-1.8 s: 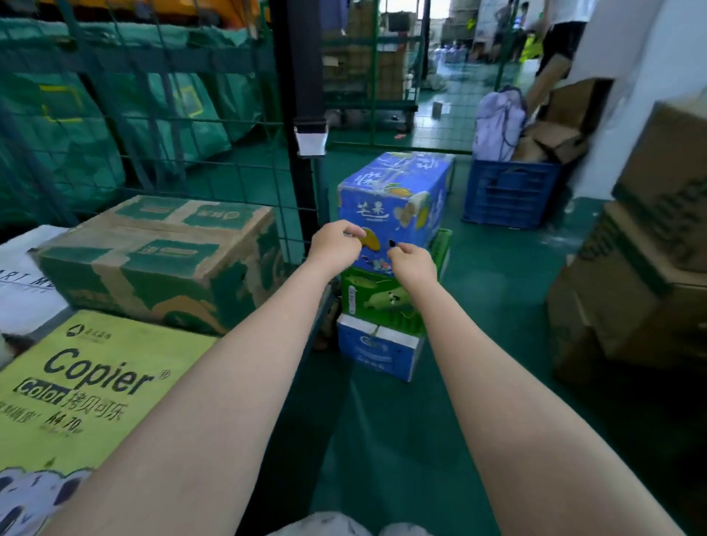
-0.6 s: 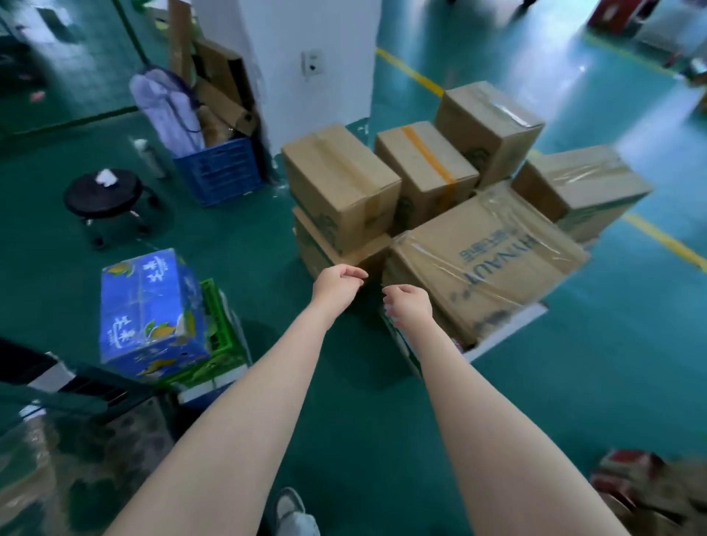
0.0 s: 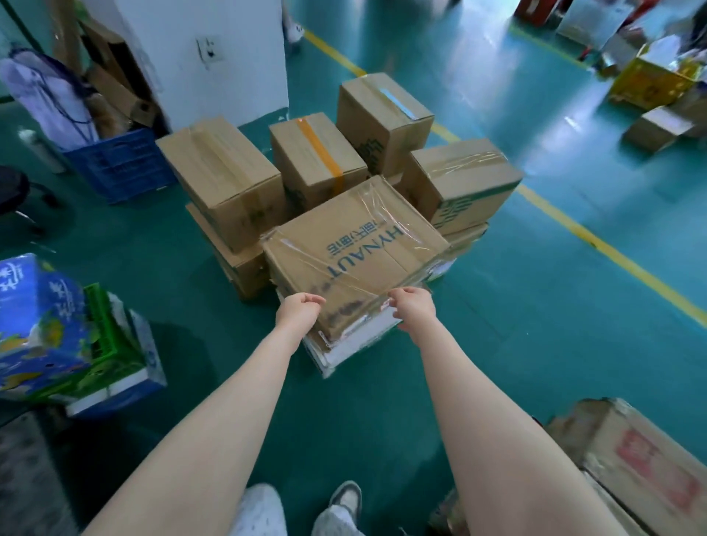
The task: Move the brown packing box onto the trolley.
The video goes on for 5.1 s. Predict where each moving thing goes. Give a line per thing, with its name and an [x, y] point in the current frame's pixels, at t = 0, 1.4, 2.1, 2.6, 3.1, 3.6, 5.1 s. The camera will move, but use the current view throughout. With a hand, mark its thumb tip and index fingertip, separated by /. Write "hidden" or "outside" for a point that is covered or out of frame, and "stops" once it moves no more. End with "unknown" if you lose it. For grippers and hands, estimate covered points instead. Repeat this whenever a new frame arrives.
brown HYNAUT cardboard box: [353, 254] [359, 247] [352, 248] [312, 338] outside outside hidden
left hand: [310, 307]/[326, 303] [342, 302]/[331, 316] [281, 268]/[266, 281] [185, 447]/[181, 447] outside unknown
right hand: [394, 295]/[387, 301] [423, 234]/[437, 231] [380, 171]/[386, 161] [264, 218]/[258, 207] [41, 436]/[32, 412] outside unknown

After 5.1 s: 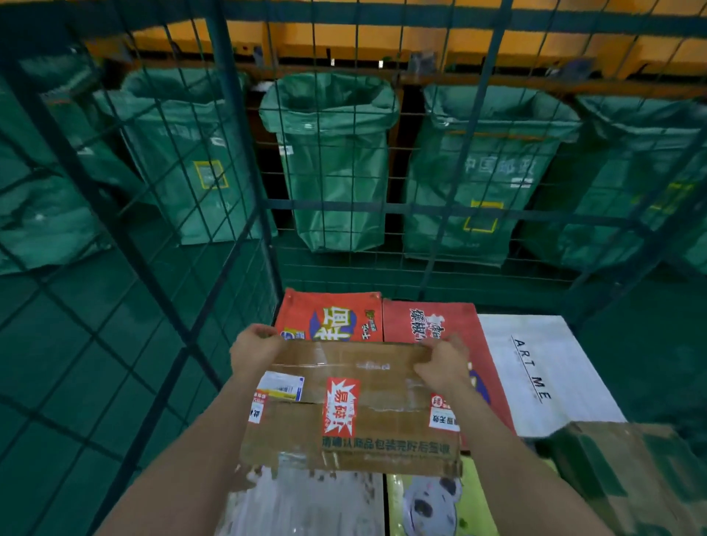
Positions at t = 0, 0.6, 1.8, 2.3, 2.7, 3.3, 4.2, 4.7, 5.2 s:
brown HYNAUT cardboard box: [351, 403] [334, 296] [335, 290] [335, 292] [335, 295] [332, 312] stops
left hand: [279, 338]/[277, 331] [281, 285]/[283, 274] [321, 318]/[305, 300] [321, 316]/[315, 294] [338, 316]/[338, 290] [412, 394]/[416, 355] outside outside unknown
right hand: [424, 368]/[420, 344] [386, 288]/[387, 268] [380, 326]/[383, 302] [356, 325]/[353, 299] unknown

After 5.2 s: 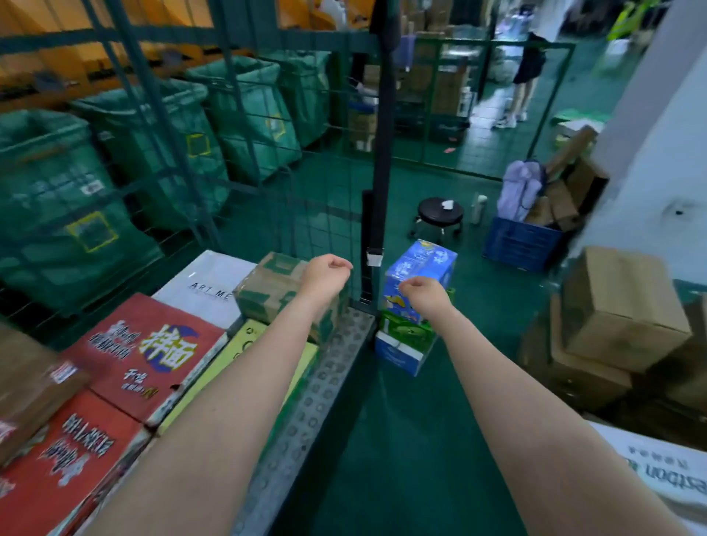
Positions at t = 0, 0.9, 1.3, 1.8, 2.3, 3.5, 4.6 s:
white and green Cestbon box: [657, 470] [657, 470] [657, 470] [657, 470] [685, 491] outside [531, 359]
left hand: [341, 268]/[353, 267] [593, 371]/[608, 377] [597, 401]/[604, 409] [568, 448]/[563, 448] [576, 467]/[565, 461] [657, 424]/[649, 432] [487, 315]/[478, 331]
right hand: [407, 288]/[405, 294] [693, 423]/[674, 420] [667, 446]/[649, 436] [593, 473]/[607, 473] [583, 483]/[578, 484] [665, 455]/[662, 468] [516, 335]/[515, 343]

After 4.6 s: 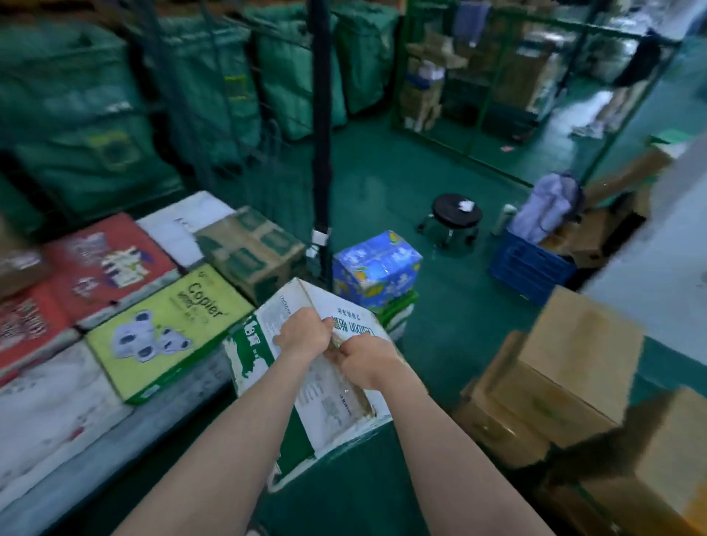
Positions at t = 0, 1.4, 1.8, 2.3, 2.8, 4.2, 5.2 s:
white and green Cestbon box: [315, 376] [31, 197] [52, 182] [84, 193] [104, 203] [78, 199] [81, 197]
left hand: [328, 317]/[316, 332] outside/[5, 192] [16, 179]/[18, 182] [56, 199]/[54, 202] [50, 230]/[59, 240] [55, 237]/[34, 224] [34, 233]/[30, 218]
right hand: [330, 346]/[343, 357] [23, 179]/[24, 184] [31, 171]/[40, 179] [67, 192]/[69, 196] [73, 234]/[78, 232] [76, 224]/[61, 213] [80, 218]/[64, 210]

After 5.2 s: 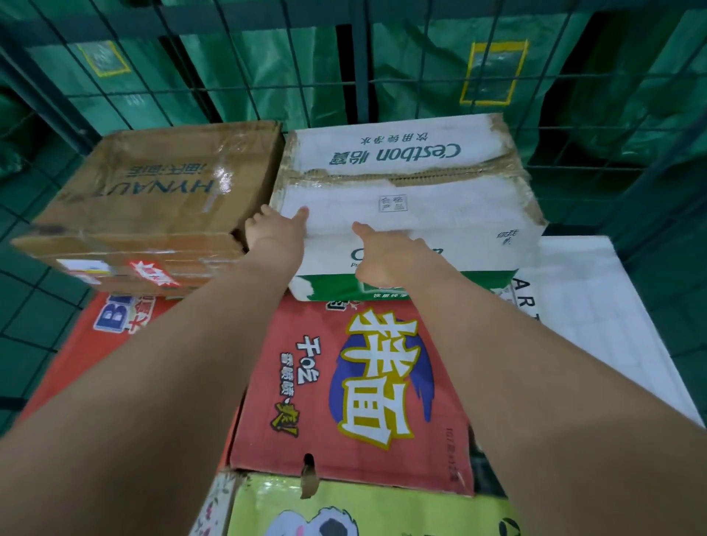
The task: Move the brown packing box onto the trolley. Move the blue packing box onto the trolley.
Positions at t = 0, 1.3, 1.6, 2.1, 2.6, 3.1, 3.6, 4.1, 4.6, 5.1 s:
white and green Cestbon box: [403, 204] [383, 230] [383, 230] [383, 230] [383, 230] [383, 230] [383, 230] [383, 230] hidden hidden

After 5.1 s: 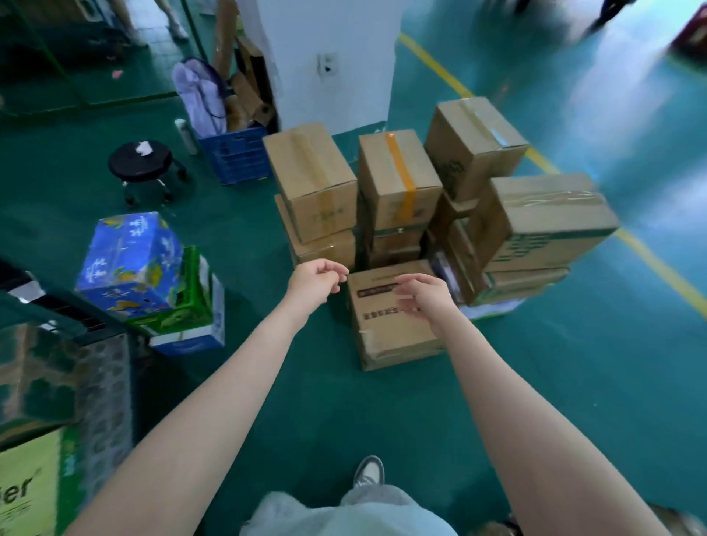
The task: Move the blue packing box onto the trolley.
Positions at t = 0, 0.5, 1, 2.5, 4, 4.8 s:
brown FIFO cardboard box: [395, 313] [395, 313] [395, 313] [397, 302] [314, 306] [85, 406]
left hand: [328, 275]/[348, 272] [374, 279]/[388, 279] [363, 278]/[375, 277] [379, 344]/[367, 350] [234, 303]/[224, 317] outside
right hand: [408, 285]/[394, 282] [460, 283]/[447, 282] [436, 283]/[426, 284] [444, 333]/[454, 332] [335, 237]/[353, 235] [28, 272]/[80, 260]

